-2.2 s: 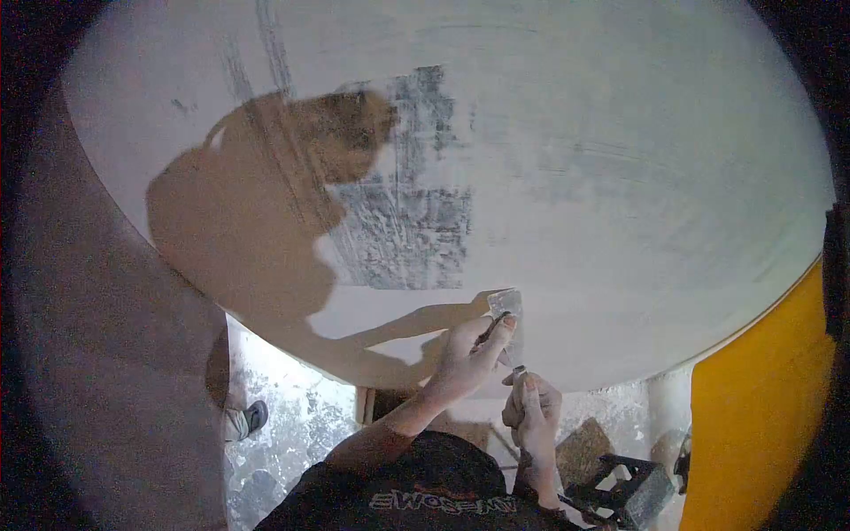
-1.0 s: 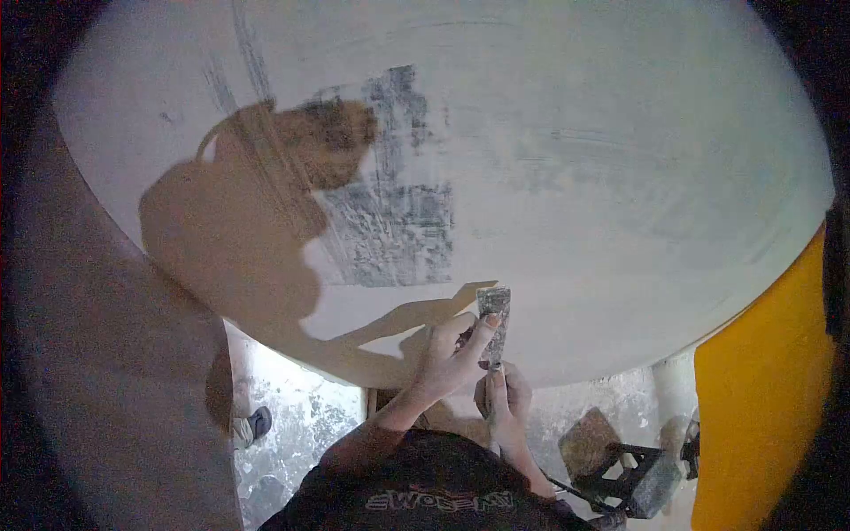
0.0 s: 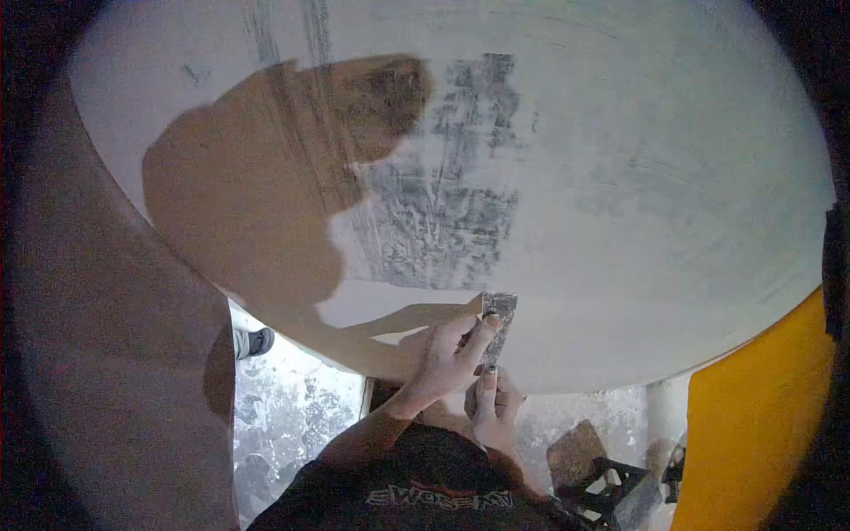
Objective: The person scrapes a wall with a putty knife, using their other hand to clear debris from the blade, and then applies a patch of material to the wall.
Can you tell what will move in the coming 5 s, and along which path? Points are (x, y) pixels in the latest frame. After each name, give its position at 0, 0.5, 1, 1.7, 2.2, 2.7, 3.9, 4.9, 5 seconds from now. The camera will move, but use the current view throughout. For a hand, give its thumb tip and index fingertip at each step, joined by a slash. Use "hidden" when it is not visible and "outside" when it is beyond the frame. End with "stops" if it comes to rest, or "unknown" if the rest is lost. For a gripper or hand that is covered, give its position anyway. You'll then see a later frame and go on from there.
metal putty knife with white handle: (491, 352) (493, 352) (496, 342) (495, 338) (494, 341) (496, 340) (507, 327) (508, 318) (513, 311)
left hand: (492, 321)/(481, 341) (495, 321)/(491, 334) (500, 311)/(495, 325) (496, 308)/(496, 315) (493, 313)/(494, 314) (494, 312)/(493, 319) (507, 293)/(490, 320) (511, 278)/(502, 301) (510, 272)/(504, 297)
right hand: (487, 376)/(471, 376) (491, 376)/(475, 381) (495, 364)/(479, 365) (495, 364)/(480, 353) (491, 362)/(476, 359) (495, 360)/(479, 368) (503, 351)/(488, 364) (504, 339)/(486, 347) (509, 338)/(493, 354)

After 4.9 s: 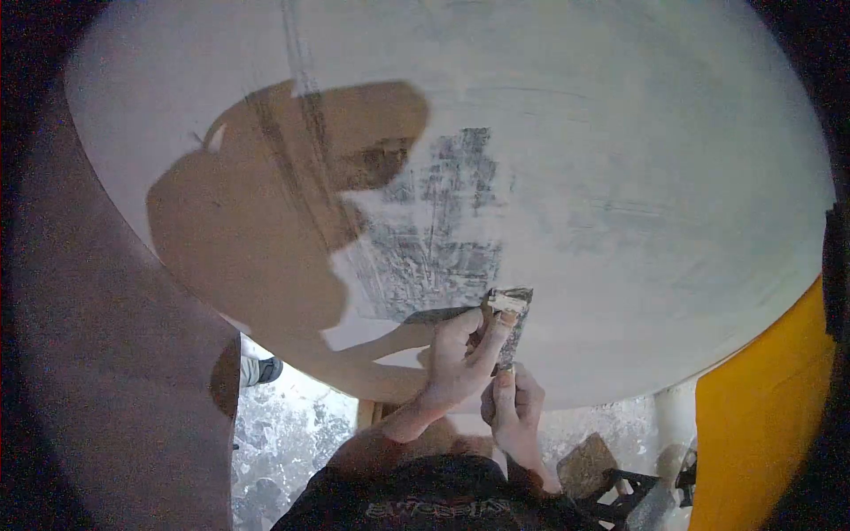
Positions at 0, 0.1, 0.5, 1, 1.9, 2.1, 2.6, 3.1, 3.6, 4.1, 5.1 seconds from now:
metal putty knife with white handle: (507, 350) (511, 345) (508, 347) (515, 343) (519, 335) (519, 326) (535, 294) (544, 291) (539, 286) (477, 415) (461, 413)
left hand: (509, 316)/(501, 336) (507, 311)/(503, 333) (507, 310)/(486, 345) (516, 299)/(494, 338) (520, 278)/(485, 331) (521, 273)/(482, 323) (539, 226)/(501, 284) (548, 217)/(504, 272) (552, 215)/(511, 261) (452, 396)/(461, 387) (408, 423)/(411, 409)
right hand: (504, 369)/(488, 377) (508, 369)/(494, 383) (504, 373)/(489, 383) (510, 369)/(491, 374) (514, 371)/(490, 366) (511, 364)/(486, 356) (533, 330)/(500, 336) (541, 336)/(498, 337) (530, 333)/(487, 332) (486, 442)/(460, 434) (468, 439)/(461, 435)

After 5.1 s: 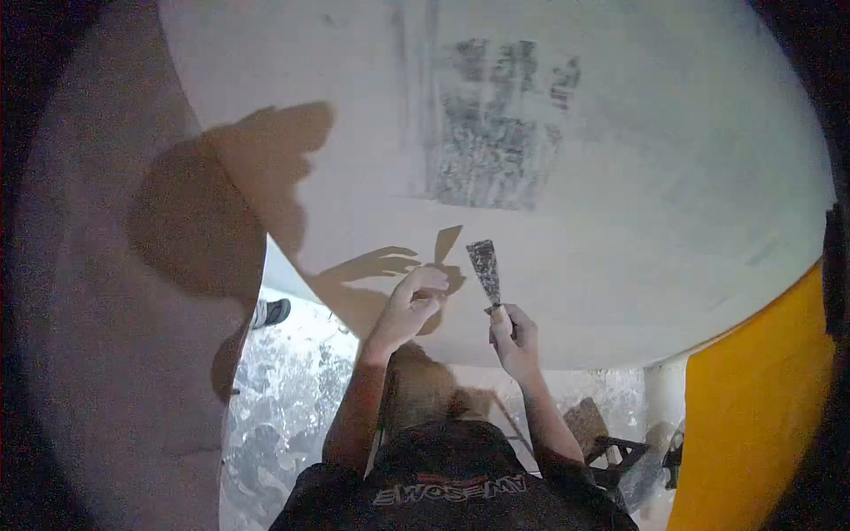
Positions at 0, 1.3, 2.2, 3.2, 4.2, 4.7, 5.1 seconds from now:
metal putty knife with white handle: (491, 288) (535, 264) stops
left hand: (443, 296)/(445, 285) (537, 235)/(523, 258) (535, 232)/(527, 254) (541, 224)/(535, 246) (537, 238)/(529, 256) (531, 247)/(526, 234) (537, 257)/(534, 225)
right hand: (498, 313)/(490, 314) (532, 287)/(517, 290) (529, 288)/(518, 294) (537, 279)/(526, 284) (531, 290)/(516, 291) stops

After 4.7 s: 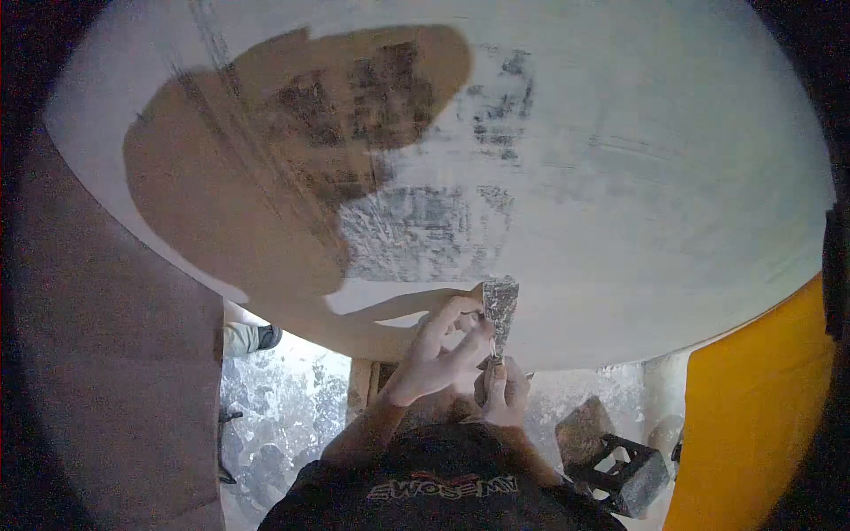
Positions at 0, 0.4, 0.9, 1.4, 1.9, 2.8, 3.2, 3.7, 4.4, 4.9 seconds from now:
left hand: (486, 335)/(483, 313) (495, 348)/(493, 302) (471, 335)/(466, 315) (496, 310)/(481, 334) (495, 309)/(479, 331) (496, 308)/(481, 329) (495, 307)/(485, 327) (494, 308)/(481, 329) (499, 306)/(491, 326) (501, 304)/(496, 320)
right hand: (496, 366)/(481, 372) (492, 367)/(481, 367) (500, 363)/(486, 367) (507, 371)/(484, 365) (527, 365)/(499, 345) (520, 349)/(517, 342) (537, 350)/(529, 340) (501, 372)/(481, 361) (511, 362)/(499, 349) (496, 368)/(479, 364)

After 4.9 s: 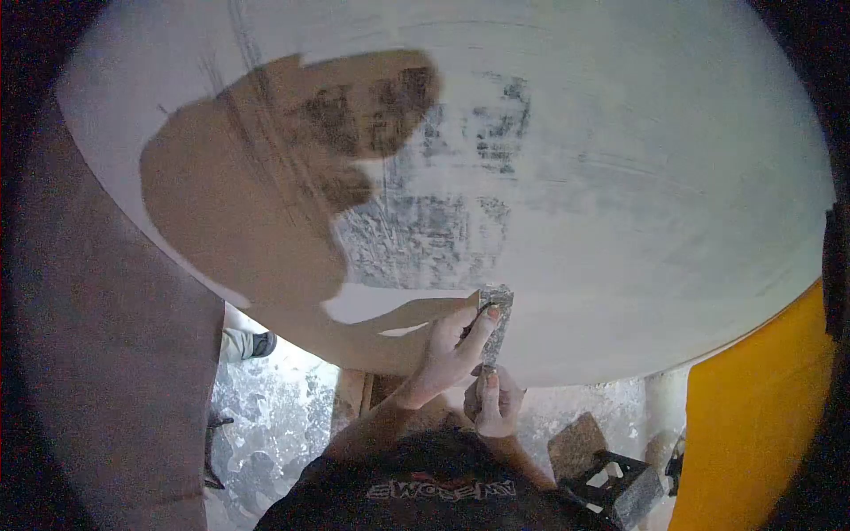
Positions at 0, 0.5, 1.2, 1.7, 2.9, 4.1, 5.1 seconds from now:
metal putty knife with white handle: (490, 353) (490, 348) (492, 349) (494, 348) (493, 345) (491, 343) (506, 336)
right hand: (489, 376)/(472, 372) (489, 372)/(477, 374) (492, 373)/(475, 371) (491, 370)/(476, 369) (487, 367)/(472, 365) (486, 368)/(470, 366) (506, 358)/(486, 371)

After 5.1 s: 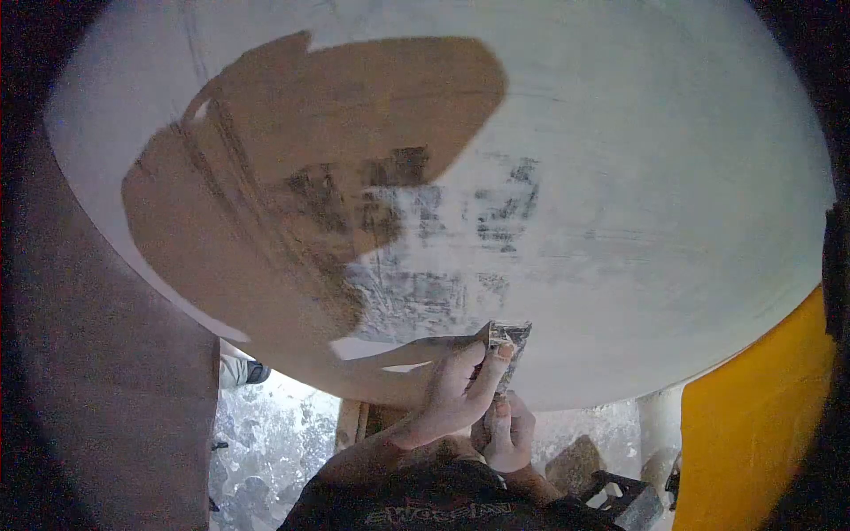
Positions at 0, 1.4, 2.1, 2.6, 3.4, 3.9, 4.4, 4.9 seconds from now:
metal putty knife with white handle: (505, 381) (519, 359) (541, 327) (560, 326) (581, 313) (561, 352) (469, 435) (422, 420)
left hand: (504, 350)/(497, 368) (518, 320)/(508, 340) (543, 277)/(522, 303) (563, 254)/(524, 304) (584, 232)/(539, 274) (574, 276)/(537, 313) (403, 395)/(398, 382) (343, 415)/(338, 400)
right hand: (505, 402)/(485, 413) (514, 384)/(489, 389) (537, 355)/(503, 367) (559, 362)/(503, 365) (584, 357)/(527, 371) (574, 392)/(522, 400) (488, 468)/(466, 466) (432, 448)/(441, 445)

